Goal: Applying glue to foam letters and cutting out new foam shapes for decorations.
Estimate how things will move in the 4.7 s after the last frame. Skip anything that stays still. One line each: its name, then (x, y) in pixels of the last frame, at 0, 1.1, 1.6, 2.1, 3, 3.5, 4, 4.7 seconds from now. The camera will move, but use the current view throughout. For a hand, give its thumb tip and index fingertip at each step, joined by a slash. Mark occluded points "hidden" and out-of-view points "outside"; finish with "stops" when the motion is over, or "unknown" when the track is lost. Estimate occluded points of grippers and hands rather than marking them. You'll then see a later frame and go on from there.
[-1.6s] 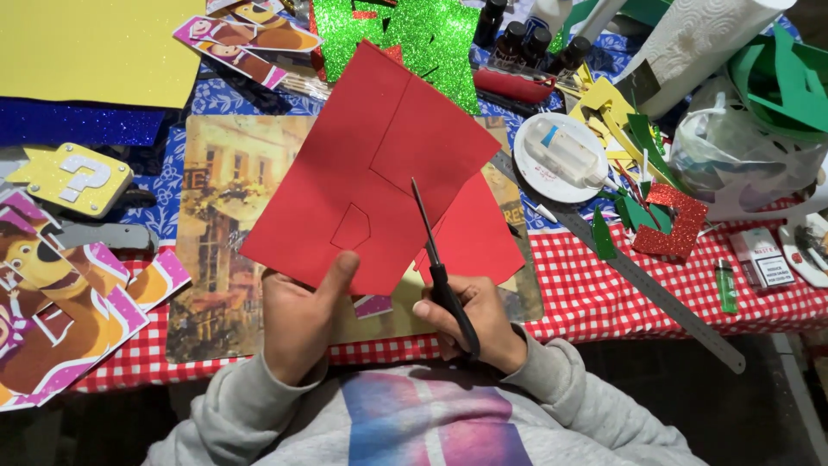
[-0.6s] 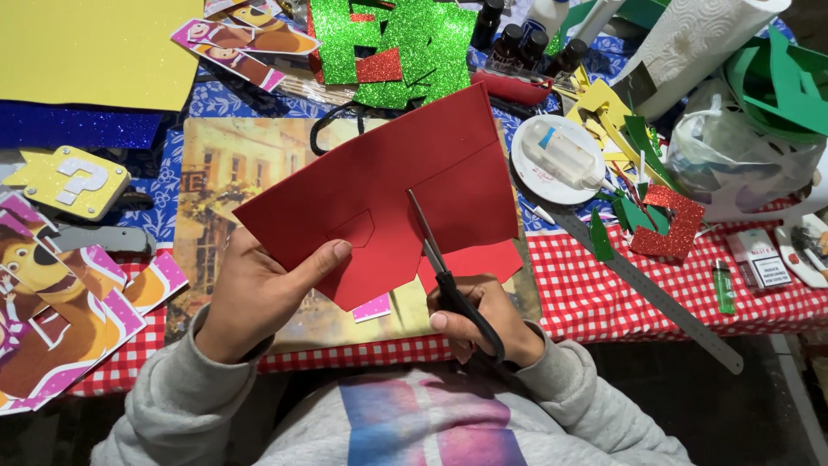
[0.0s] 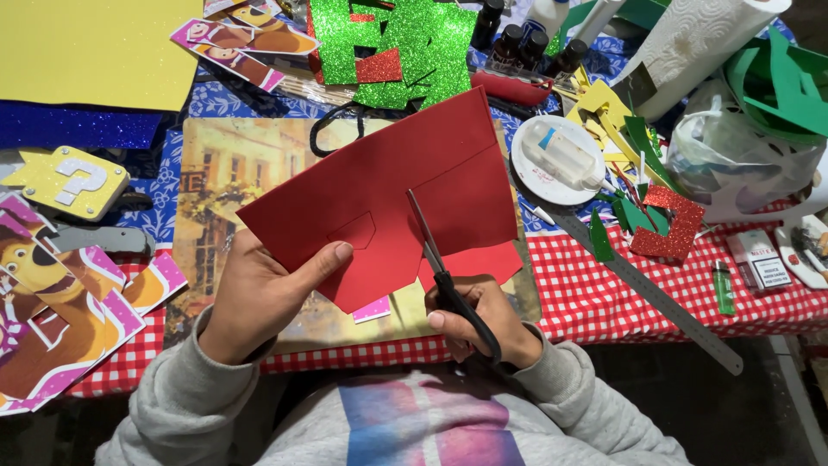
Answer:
red foam letter sheet with glitter back: (386, 203) (361, 219) (372, 244) (383, 249) (392, 269) (388, 282) (413, 264) (413, 261)
black-handled scissors: (442, 278) (439, 283) (436, 289) (437, 287) (462, 312) (456, 308) (409, 227) (414, 224)
left hand: (343, 250)/(347, 229) (297, 250)/(312, 216) (332, 229)/(338, 231) (344, 236)/(350, 239) (360, 263)/(372, 255) (368, 257)/(374, 250) (382, 252)/(385, 236) (390, 254)/(390, 226)
right hand: (433, 315)/(431, 314) (428, 319)/(435, 319) (437, 333)/(439, 332) (433, 329)/(430, 329) (435, 339)/(431, 340) (438, 336)/(424, 313) (443, 325)/(418, 274) (428, 333)/(422, 276)

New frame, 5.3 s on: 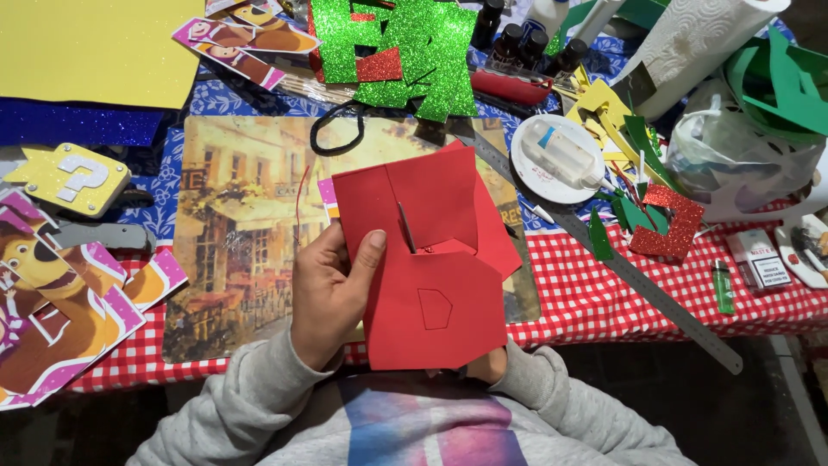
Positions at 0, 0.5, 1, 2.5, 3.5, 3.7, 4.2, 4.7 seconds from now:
red foam letter sheet with glitter back: (411, 268) (415, 268) (427, 285) (309, 311) (318, 311) (319, 311) (318, 310) (299, 249)
black-handled scissors: (406, 229) (407, 230) (419, 240) (466, 293) (445, 282) (445, 280) (444, 280) (501, 259)
left hand: (380, 236)/(389, 221) (382, 240)/(393, 228) (391, 250)/(403, 241) (361, 247)/(351, 252) (376, 249)/(361, 256) (375, 248)/(362, 253) (375, 247)/(360, 252) (296, 200)/(317, 192)
right hand: (442, 327)/(420, 317) (424, 332)/(413, 293) (439, 332)/(421, 296) (473, 344)/(456, 319) (458, 330)/(433, 317) (456, 327)/(435, 317) (441, 320)/(438, 320) (487, 298)/(505, 260)

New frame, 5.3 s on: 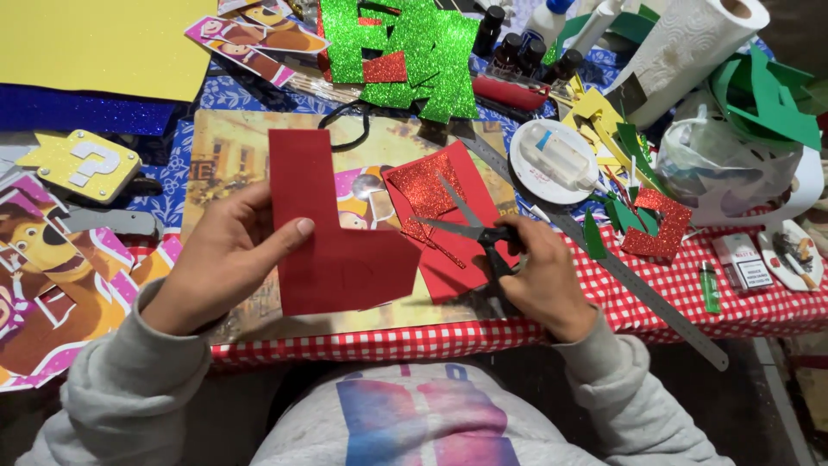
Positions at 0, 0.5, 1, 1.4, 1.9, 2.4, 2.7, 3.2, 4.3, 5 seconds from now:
red foam letter sheet with glitter back: (323, 246) (342, 270) (366, 289) (366, 289) (366, 289) (367, 202) (374, 194) (381, 113) (362, 91) (362, 97)
black-handled scissors: (486, 236) (477, 230) (477, 233) (525, 224) (501, 254) (443, 245) (432, 189) (448, 104) (405, 195) (402, 192)
left hand: (305, 225)/(317, 190) (335, 228)/(344, 204) (429, 231)/(426, 214) (429, 201)/(432, 179) (338, 308)/(287, 269) (336, 229)/(312, 207) (383, 183)/(371, 158) (382, 176)/(343, 126) (348, 137)/(345, 123) (348, 132)/(341, 119)
right hand: (494, 265)/(499, 226) (503, 255)/(497, 212) (499, 251)/(500, 213) (540, 251)/(548, 213) (488, 282)/(507, 247) (411, 274)/(432, 223) (391, 223)/(416, 176) (401, 140)/(421, 123) (407, 240)/(402, 222) (399, 230)/(407, 231)

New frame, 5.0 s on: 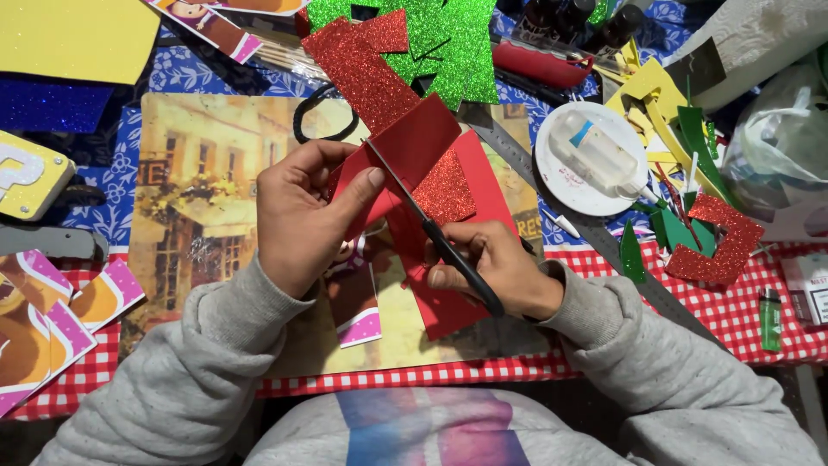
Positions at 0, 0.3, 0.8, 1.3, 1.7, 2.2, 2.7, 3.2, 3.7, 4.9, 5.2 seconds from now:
red foam letter sheet with glitter back: (392, 140) (386, 136) (421, 198) (429, 169) (408, 142) (346, 146) (356, 143) (372, 162) (401, 156) (415, 177) (413, 178)
black-handled scissors: (432, 230) (432, 230) (566, 169) (588, 156) (600, 151) (463, 267) (461, 262) (460, 259) (445, 262) (446, 247) (448, 247)
left hand: (375, 173)/(367, 157) (368, 166)/(360, 142) (377, 203)/(408, 213) (358, 183)/(389, 174) (371, 187)/(349, 177) (356, 196)/(352, 159) (343, 190)/(367, 171) (384, 229)/(403, 247) (374, 207)/(386, 210) (401, 234)/(414, 236) (401, 235)/(412, 243)
right hand: (430, 276)/(437, 270) (433, 277)/(424, 259) (501, 248)/(518, 148) (508, 191)/(533, 163) (530, 172)/(547, 147) (534, 273)/(449, 307) (532, 274)/(444, 317) (518, 296)/(429, 302) (470, 312)/(419, 290) (450, 295)/(426, 280) (453, 292)/(428, 281)

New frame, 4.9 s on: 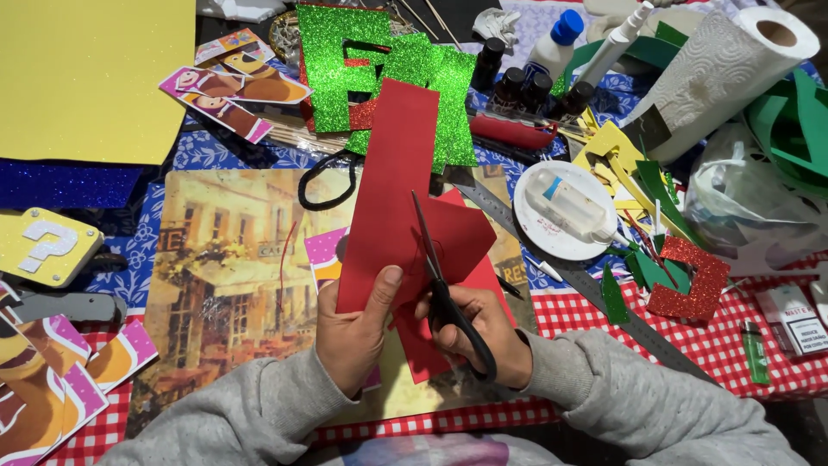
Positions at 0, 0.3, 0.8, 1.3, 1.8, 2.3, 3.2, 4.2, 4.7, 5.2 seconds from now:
red foam letter sheet with glitter back: (404, 220) (402, 220) (399, 217) (395, 214) (358, 193) (408, 244) (384, 210) (374, 215) stops
black-handled scissors: (439, 286) (439, 286) (439, 285) (440, 283) (454, 290) (544, 213) (472, 294) (464, 287) (461, 284) (458, 284)
left hand: (393, 276)/(406, 277) (393, 277)/(405, 283) (389, 274)/(403, 274) (386, 271)/(396, 281) (359, 232)/(356, 219) (385, 257)/(386, 220) (343, 223)/(349, 194) (343, 231)/(353, 209) (348, 236)/(359, 219) (347, 229)/(359, 207)
right hand: (442, 335)/(421, 318) (446, 333)/(423, 320) (443, 332)/(425, 319) (446, 330)/(427, 320) (492, 333)/(453, 335) (479, 276)/(498, 225) (544, 300)/(478, 331) (510, 331)/(457, 311) (493, 339)/(464, 305) (486, 342)/(460, 297)

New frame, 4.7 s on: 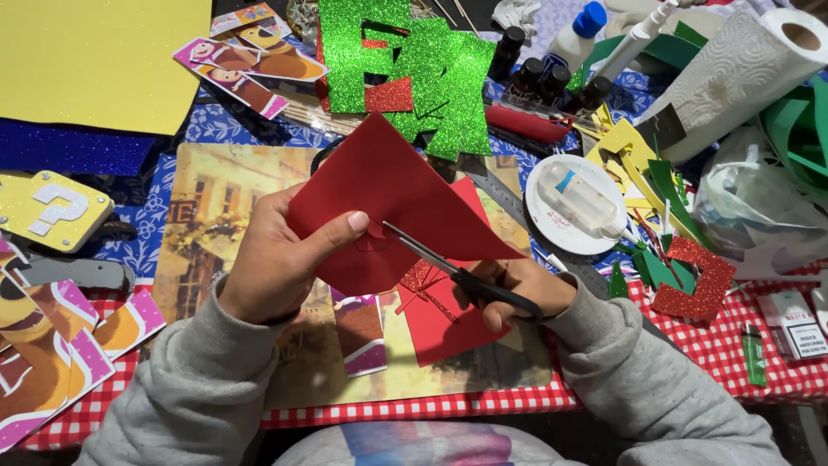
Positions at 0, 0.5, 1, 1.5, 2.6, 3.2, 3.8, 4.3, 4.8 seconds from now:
red foam letter sheet with glitter back: (384, 207) (385, 208) (388, 208) (395, 210) (401, 216) (407, 218) (408, 219) (343, 163) (414, 305)
black-handled scissors: (462, 277) (461, 276) (458, 275) (456, 276) (452, 277) (453, 279) (450, 275) (494, 291) (500, 229)
left hand: (358, 221)/(369, 205) (357, 214)/(369, 193) (361, 214)/(371, 195) (363, 214)/(377, 195) (368, 222)/(382, 212) (377, 229)/(392, 212) (379, 230)/(392, 211) (337, 197)/(320, 157) (420, 289)/(424, 243)
right hand: (493, 332)/(464, 299) (486, 335)/(461, 290) (480, 331)/(456, 287) (474, 333)/(457, 291) (465, 340)/(454, 291) (470, 330)/(454, 293) (465, 334)/(452, 287) (539, 323)/(485, 314) (462, 286)/(472, 251)

